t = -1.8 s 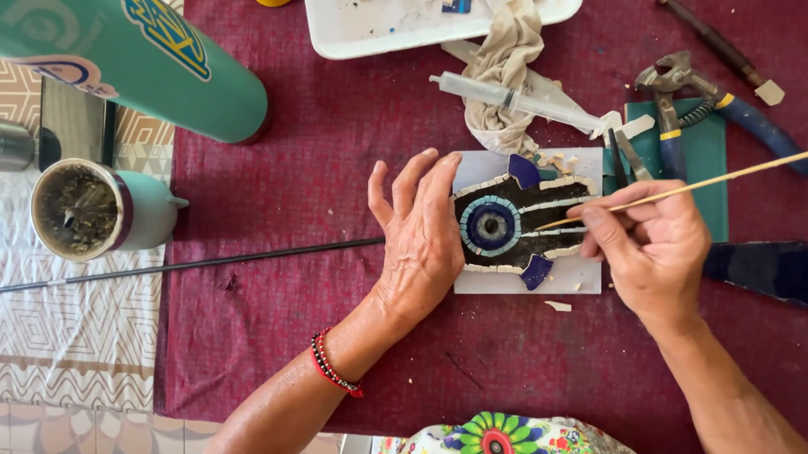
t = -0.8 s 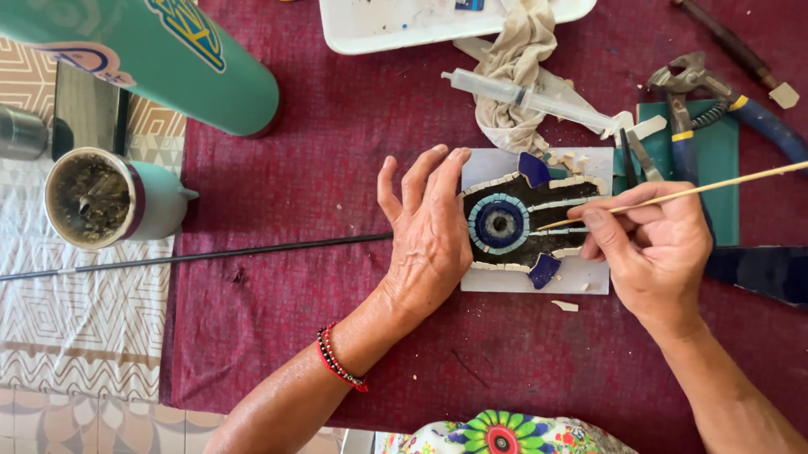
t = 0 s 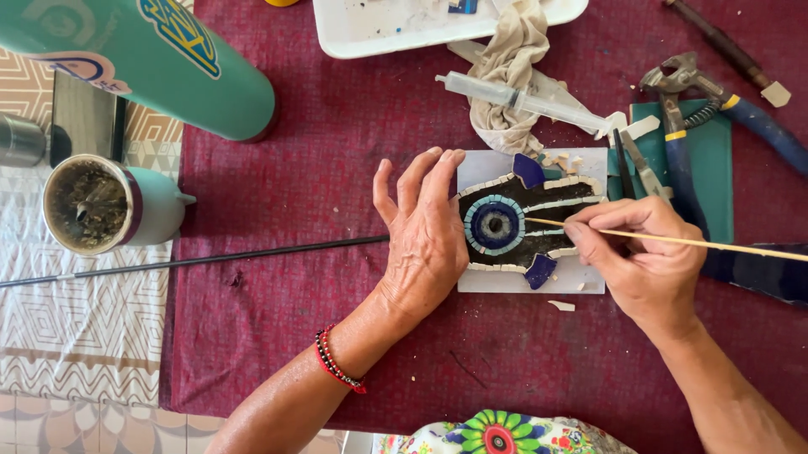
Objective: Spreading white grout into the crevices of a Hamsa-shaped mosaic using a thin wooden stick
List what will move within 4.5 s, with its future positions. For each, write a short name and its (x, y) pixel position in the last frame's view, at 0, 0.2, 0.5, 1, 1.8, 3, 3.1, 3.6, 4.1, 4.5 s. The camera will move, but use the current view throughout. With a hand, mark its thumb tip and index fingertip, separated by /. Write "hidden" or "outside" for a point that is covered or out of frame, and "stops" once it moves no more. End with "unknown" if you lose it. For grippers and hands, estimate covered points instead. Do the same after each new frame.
thin wooden stick: (669, 240) (669, 248) (671, 247) (624, 349) (602, 345) stops
right hand: (572, 224)/(594, 232) (570, 231)/(592, 242) (574, 234)/(594, 245) (546, 283)/(577, 297) (541, 278)/(567, 296) (549, 273)/(577, 298) (554, 272)/(579, 298) (557, 271)/(581, 297) (557, 271)/(579, 296) (551, 272)/(575, 297)

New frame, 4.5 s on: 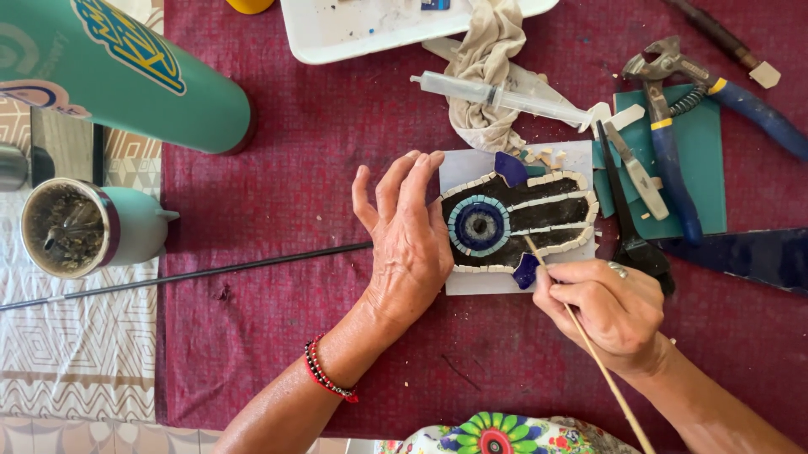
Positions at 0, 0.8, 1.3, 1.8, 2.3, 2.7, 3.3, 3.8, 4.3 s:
left hand: (426, 205)/(431, 160) (427, 204)/(430, 161) (427, 204)/(430, 161) (427, 206)/(430, 161) (428, 206)/(433, 159) (426, 205)/(431, 160) (429, 206)/(437, 160) (493, 240)/(509, 219) (492, 240)/(508, 217)

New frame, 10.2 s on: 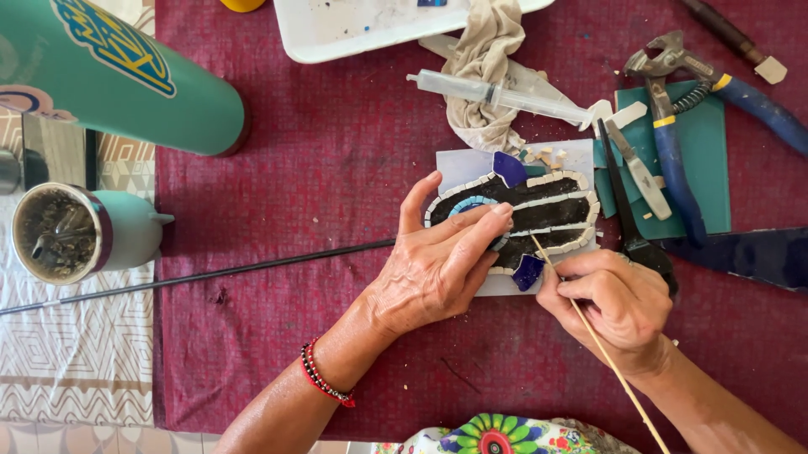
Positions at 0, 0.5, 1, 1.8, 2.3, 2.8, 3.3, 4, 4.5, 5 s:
thin wooden stick: (598, 343) (601, 345) (600, 343) (602, 345) (603, 348) (591, 348) (595, 347) (688, 189) (667, 207) (669, 239)
left hand: (488, 242)/(504, 217) (489, 241)/(503, 218) (489, 242)/(505, 220) (490, 242)/(503, 219) (487, 241)/(503, 216) (466, 237)/(501, 211) (460, 239)/(501, 212) stops
right hand: (543, 264)/(569, 295) (544, 267)/(572, 298) (544, 265)/(569, 295) (544, 264)/(572, 296) (535, 269)/(565, 297) (520, 278)/(549, 301) (526, 274)/(553, 298) (606, 237)/(651, 199) (580, 232)/(584, 230) (579, 242)/(584, 241)

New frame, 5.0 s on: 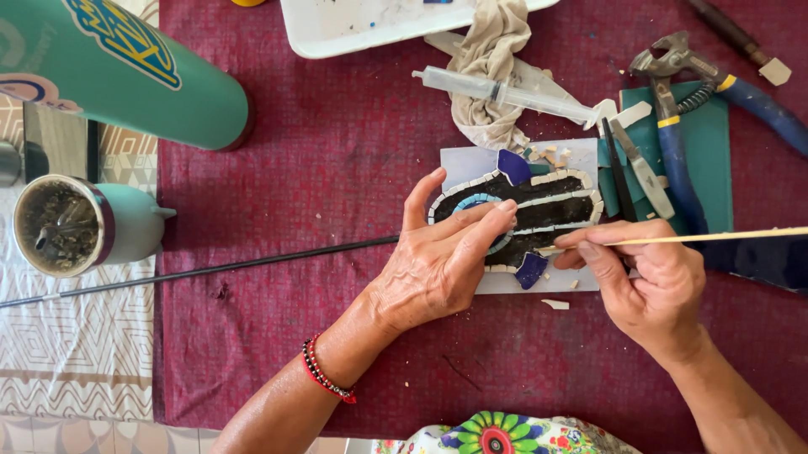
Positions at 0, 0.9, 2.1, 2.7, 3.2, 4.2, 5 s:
thin wooden stick: (673, 238) (674, 258) (672, 263) (677, 248) (672, 243) (670, 278) (669, 274)
right hand: (582, 240)/(587, 240) (589, 253)/(600, 247) (580, 252)/(592, 252) (595, 243)/(605, 241) (579, 245)/(596, 242) (572, 258)/(599, 257) (574, 253)/(597, 254)

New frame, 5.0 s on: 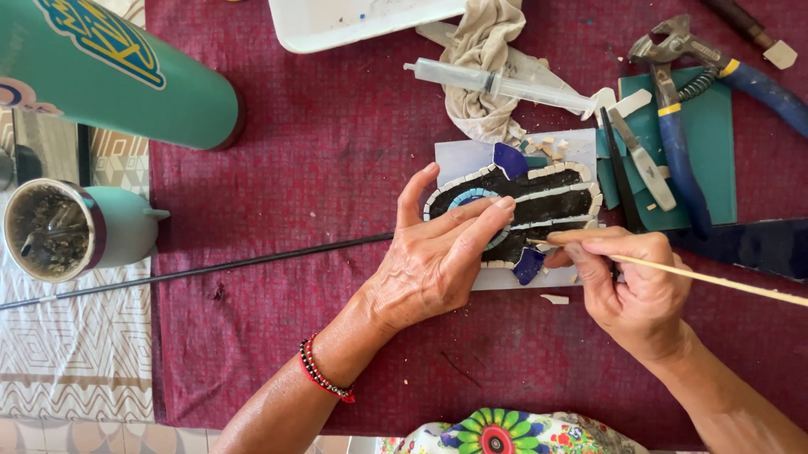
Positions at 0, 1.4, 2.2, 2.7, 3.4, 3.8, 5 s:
thin wooden stick: (669, 269) (669, 270) (670, 259) (671, 273) (673, 249) (671, 250) (676, 256)
left hand: (459, 233)/(504, 207) (463, 232)/(504, 206) (460, 232)/(503, 206) (463, 233)/(504, 207) (463, 232)/(504, 207) (460, 233)/(503, 207) (516, 237)/(544, 213)
right hand: (572, 248)/(595, 248) (575, 249)/(588, 246) (582, 245)/(601, 242) (571, 250)/(595, 253) (582, 238)/(573, 243) (576, 244)/(599, 242) (569, 243)/(591, 243)

